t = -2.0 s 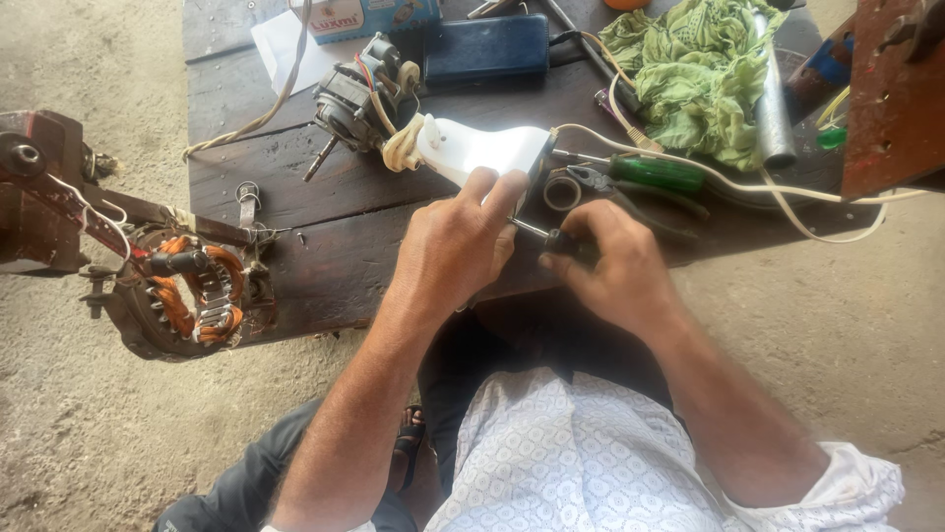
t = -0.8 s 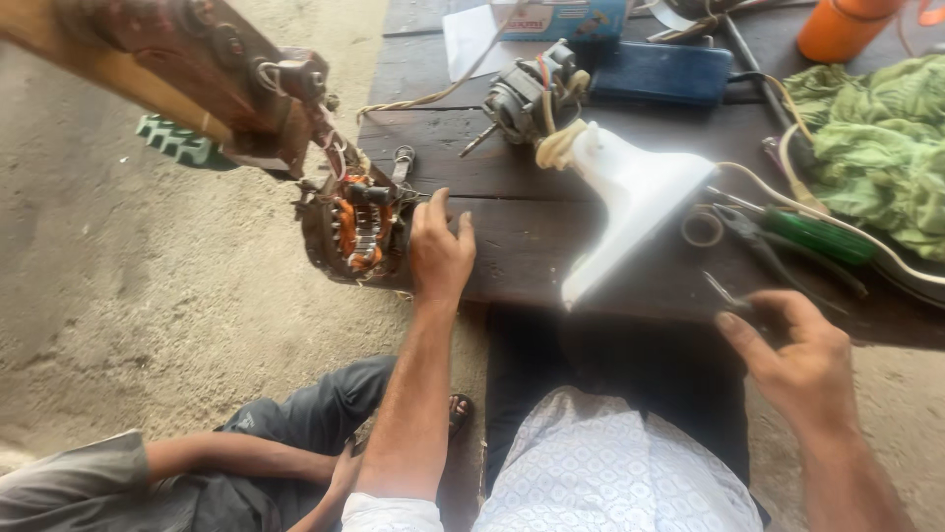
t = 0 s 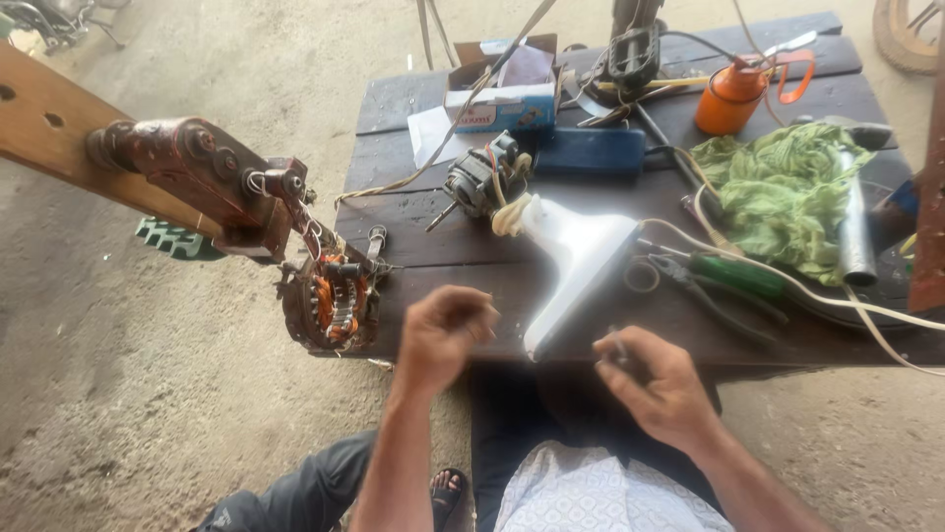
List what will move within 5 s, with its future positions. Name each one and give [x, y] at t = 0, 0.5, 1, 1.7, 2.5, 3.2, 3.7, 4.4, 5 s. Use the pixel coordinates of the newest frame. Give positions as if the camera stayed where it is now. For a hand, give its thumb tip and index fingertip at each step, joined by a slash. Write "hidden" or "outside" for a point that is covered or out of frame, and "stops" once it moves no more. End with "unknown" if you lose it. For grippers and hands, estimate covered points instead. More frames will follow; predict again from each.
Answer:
white plastic fan base: [579, 251] [579, 251] [579, 251] [568, 244] [561, 237] [565, 230] [559, 234] [550, 238] [557, 242]
black-handled screwdriver: [623, 356] [595, 388] [603, 389] [611, 301] [592, 302] [587, 289] [592, 298] [591, 317] [617, 321]
left hand: [491, 315]/[488, 303] [565, 390]/[551, 352] [565, 391]/[563, 342] [536, 311]/[522, 283] [522, 306]/[506, 280] [526, 302]/[512, 276] [522, 303]/[507, 280] [539, 322]/[522, 285] [557, 305]/[571, 293]
right hand: [605, 369]/[602, 355] [576, 400]/[567, 384] [585, 403]/[583, 392] [591, 306]/[595, 292] [573, 303]/[581, 288] [577, 294]/[583, 282] [575, 288]/[579, 297] [583, 288]/[575, 275] [607, 332]/[613, 285]

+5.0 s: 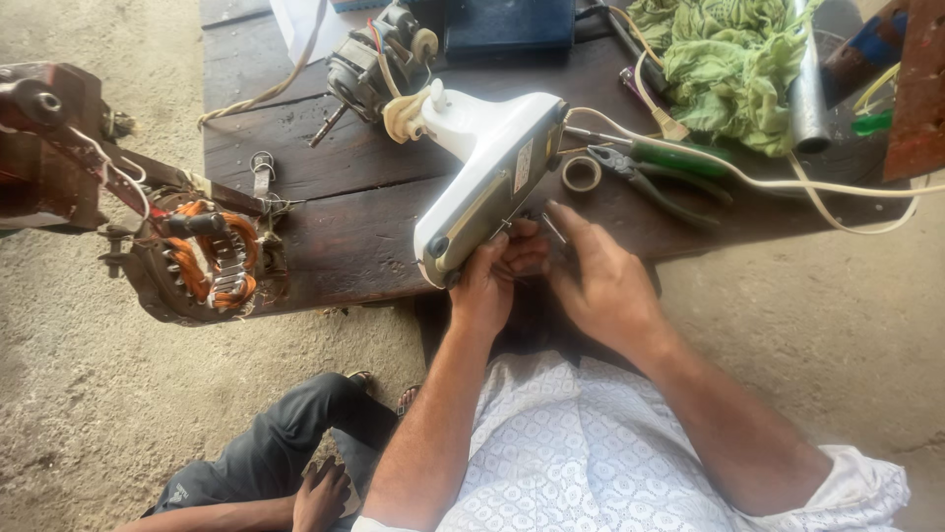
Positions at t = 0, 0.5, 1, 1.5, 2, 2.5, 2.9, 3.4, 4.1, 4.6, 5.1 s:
white plastic fan base: [490, 160] [498, 158] [499, 159] [500, 158] [501, 159] [501, 158] [503, 158] [508, 157] stops
left hand: [499, 235]/[514, 219] [506, 237]/[517, 215] [509, 234]/[515, 218] [507, 234]/[518, 219] [509, 232]/[518, 220] [510, 231]/[519, 217] [511, 230]/[519, 216] [516, 231]/[523, 218] stops
right hand: [556, 262]/[560, 207] [560, 268]/[570, 248] [559, 258]/[569, 244] [554, 262]/[567, 236] [550, 264]/[565, 237] [551, 262]/[568, 236] [546, 258]/[567, 233] [553, 256]/[575, 240] [560, 251]/[574, 231] [559, 248]/[579, 232] [562, 249]/[583, 229]

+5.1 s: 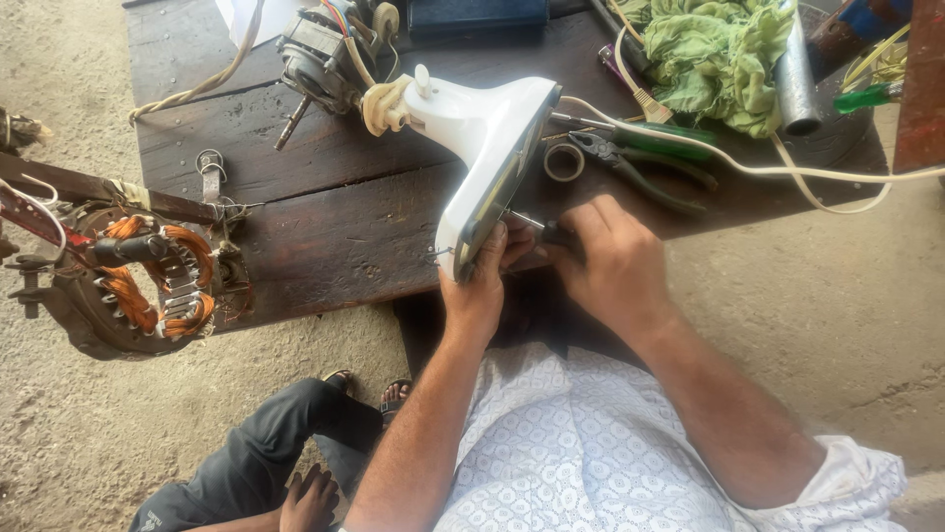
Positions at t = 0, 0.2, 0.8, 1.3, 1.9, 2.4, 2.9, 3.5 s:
right hand: [547, 246]/[568, 225] [543, 238]/[566, 221] [552, 245]/[572, 226] [552, 238]/[574, 225] [554, 228]/[570, 219] [549, 227]/[565, 221] [555, 224]/[565, 227] [545, 231]/[570, 221]

